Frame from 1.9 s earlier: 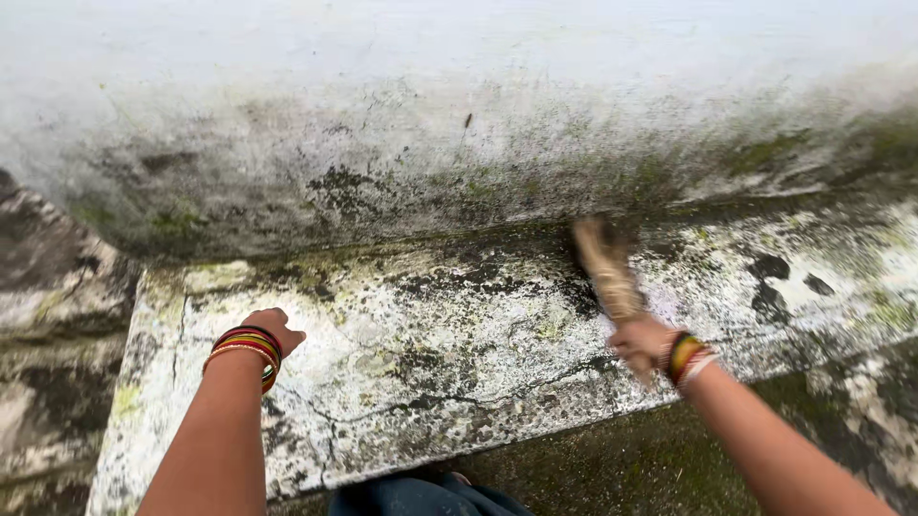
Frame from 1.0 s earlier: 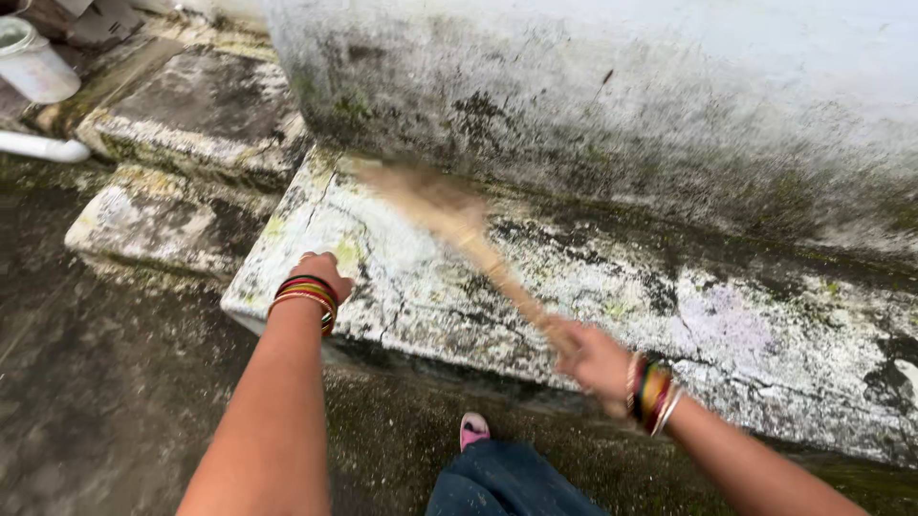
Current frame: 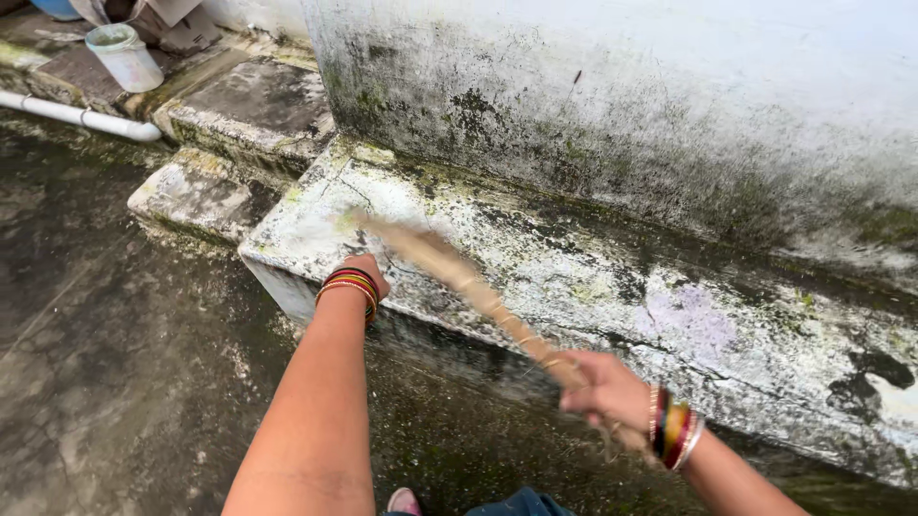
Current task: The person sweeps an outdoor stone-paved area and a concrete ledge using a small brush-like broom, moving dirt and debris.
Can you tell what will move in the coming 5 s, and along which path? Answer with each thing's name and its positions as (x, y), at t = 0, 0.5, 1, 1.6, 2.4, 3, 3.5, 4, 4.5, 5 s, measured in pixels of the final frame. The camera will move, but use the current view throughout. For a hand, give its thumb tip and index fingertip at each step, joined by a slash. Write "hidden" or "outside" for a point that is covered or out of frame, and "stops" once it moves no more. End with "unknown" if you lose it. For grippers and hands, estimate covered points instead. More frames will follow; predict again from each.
straw hand broom: (485, 301) (744, 379) (622, 497) (889, 510) outside outside outside outside outside outside
left hand: (381, 284)/(365, 274) (475, 361)/(445, 346) (488, 386)/(453, 363) (533, 478)/(499, 462) (756, 394)/(703, 374) (820, 355)/(761, 339) (823, 330)/(768, 313) (862, 330)/(805, 312) (894, 333)/(837, 317) outside
right hand: (562, 403)/(547, 355) (748, 437)/(744, 429) outside outside outside outside outside outside outside outside

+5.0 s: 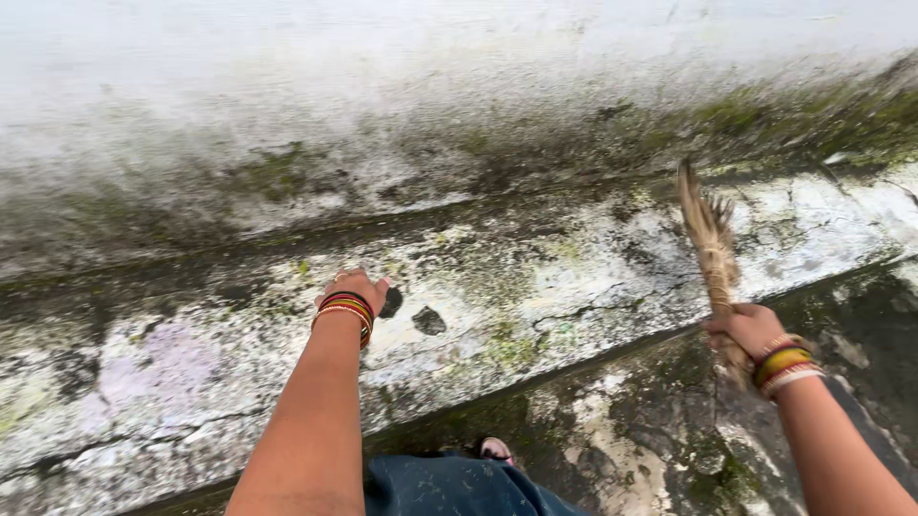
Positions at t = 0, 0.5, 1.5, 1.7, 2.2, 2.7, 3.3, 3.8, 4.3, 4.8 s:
straw hand broom: (716, 269) (481, 359) (824, 217) (744, 242) (701, 254) (905, 215) (894, 164) (720, 270) (812, 205) (741, 349)
left hand: (385, 279)/(355, 273) (455, 218)/(424, 221) (553, 194)/(519, 197) (570, 201)/(536, 206) (598, 178)/(562, 181) (642, 185)/(606, 185) (660, 198)/(624, 205) (658, 172)/(619, 183) (587, 262)/(551, 280) (550, 359)/(513, 387)
right hand: (708, 325)/(711, 322) (576, 413)/(554, 404) (818, 252)/(817, 258) (775, 290)/(764, 288) (830, 327)/(790, 312) outside (875, 209)/(868, 205) (811, 301)/(773, 301) (906, 286)/(877, 251) (805, 383)/(767, 372)

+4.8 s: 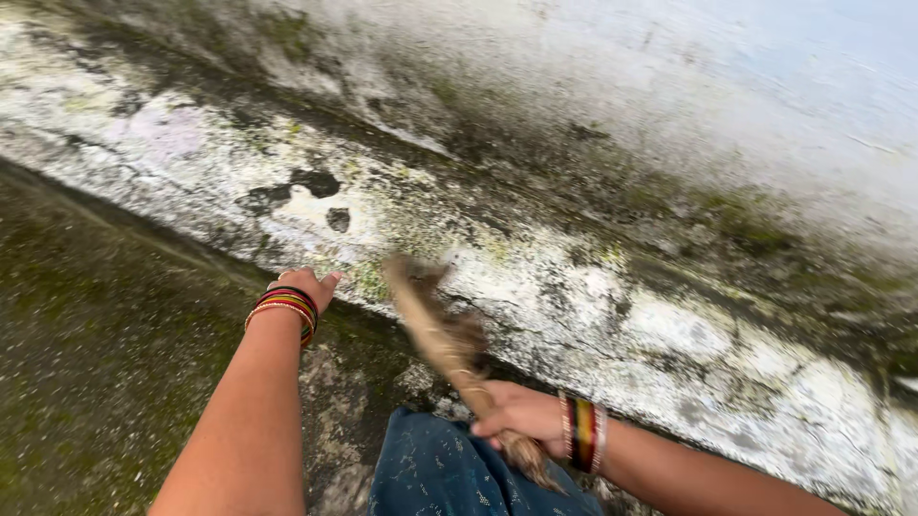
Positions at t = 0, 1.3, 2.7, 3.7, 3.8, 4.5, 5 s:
straw hand broom: (456, 365) (131, 250) outside (96, 88) (66, 88) outside outside
left hand: (336, 274)/(304, 279) (73, 312)/(53, 322) outside outside outside outside outside
right hand: (473, 428)/(468, 406) (140, 281)/(146, 276) outside (81, 134)/(88, 139) (53, 127)/(53, 134) outside outside

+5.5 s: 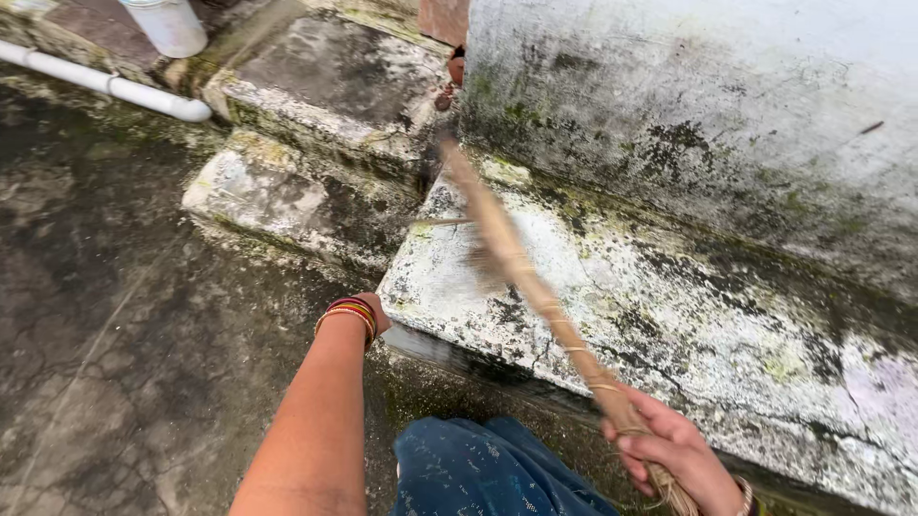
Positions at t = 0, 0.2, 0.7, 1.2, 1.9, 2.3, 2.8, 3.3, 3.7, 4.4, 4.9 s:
straw hand broom: (556, 318) (673, 338) (478, 223) (463, 164) (394, 270) (461, 362) (441, 416) outside (566, 470) (764, 406) outside
left hand: (379, 322)/(366, 330) (393, 313)/(376, 314) (354, 266)/(338, 265) (343, 235)/(328, 235) (350, 203)/(341, 191) (394, 237)/(392, 225) (488, 294)/(489, 267) (584, 353)/(590, 318) (631, 353)/(643, 318) (689, 245)/(671, 211) (641, 238)/(623, 206)
right hand: (626, 441)/(608, 389) (664, 431)/(671, 390) (475, 279)/(478, 250) (505, 258)/(499, 216) (428, 415)/(441, 345) (443, 462)/(458, 424) outside/(511, 512) outside outside outside/(755, 492) outside

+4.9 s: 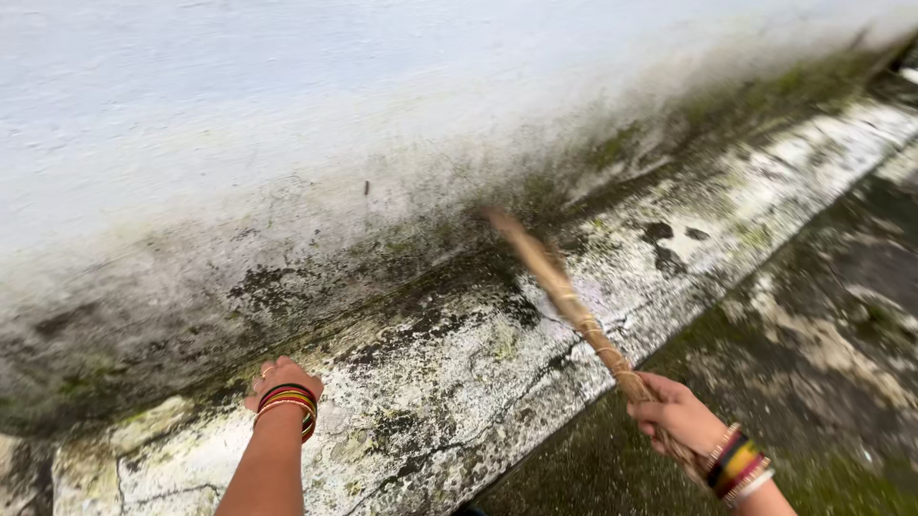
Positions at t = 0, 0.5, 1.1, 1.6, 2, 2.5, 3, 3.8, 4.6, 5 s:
straw hand broom: (591, 330) (452, 380) outside outside outside (618, 377) outside outside outside outside
left hand: (315, 382)/(279, 368) (302, 469)/(253, 469) outside outside outside (643, 411)/(638, 411) outside outside outside outside
right hand: (630, 408)/(623, 385) (491, 454)/(476, 403) outside outside outside (655, 452)/(637, 433) outside outside outside outside

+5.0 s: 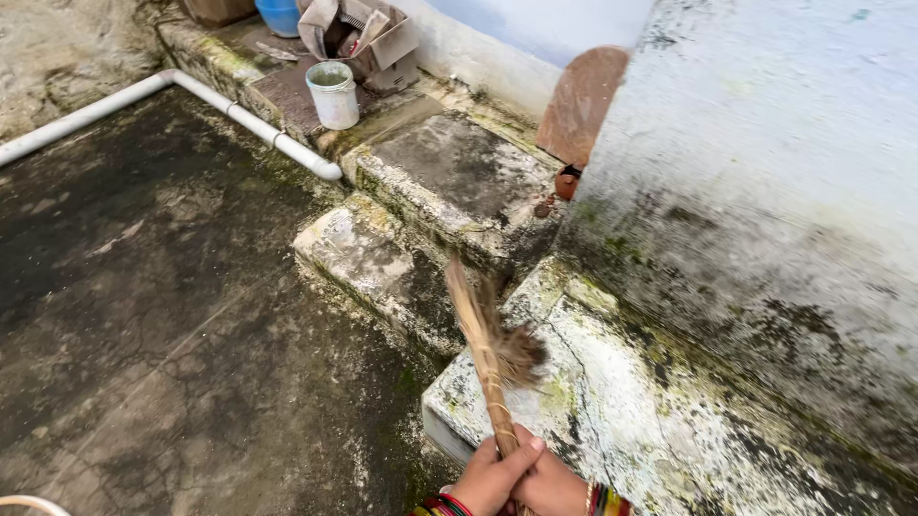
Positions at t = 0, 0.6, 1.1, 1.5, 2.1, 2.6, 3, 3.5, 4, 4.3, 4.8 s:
straw hand broom: (491, 384) (461, 287) (370, 280) (415, 184) (369, 169) (399, 133) (284, 148) (199, 125) (249, 100) (215, 101) (224, 54)
left hand: (535, 444)/(525, 451) (476, 341)/(470, 350) (395, 309)/(396, 328) (411, 233)/(424, 238) (416, 178)/(407, 198) (395, 163)/(394, 178) (311, 155)/(311, 174) (226, 136)/(238, 155) (193, 100)/(215, 119) (191, 79)/(194, 110) (232, 87)/(236, 98)
right hand: (494, 475)/(485, 437) (452, 381)/(463, 340) (363, 331)/(370, 326) (406, 252)/(423, 230) (393, 210)/(390, 201) (398, 190)/(400, 182) (310, 195)/(307, 191) (233, 166)/(232, 159) (238, 138)/(246, 136) (218, 118)/(222, 122) (213, 84)/(214, 79)

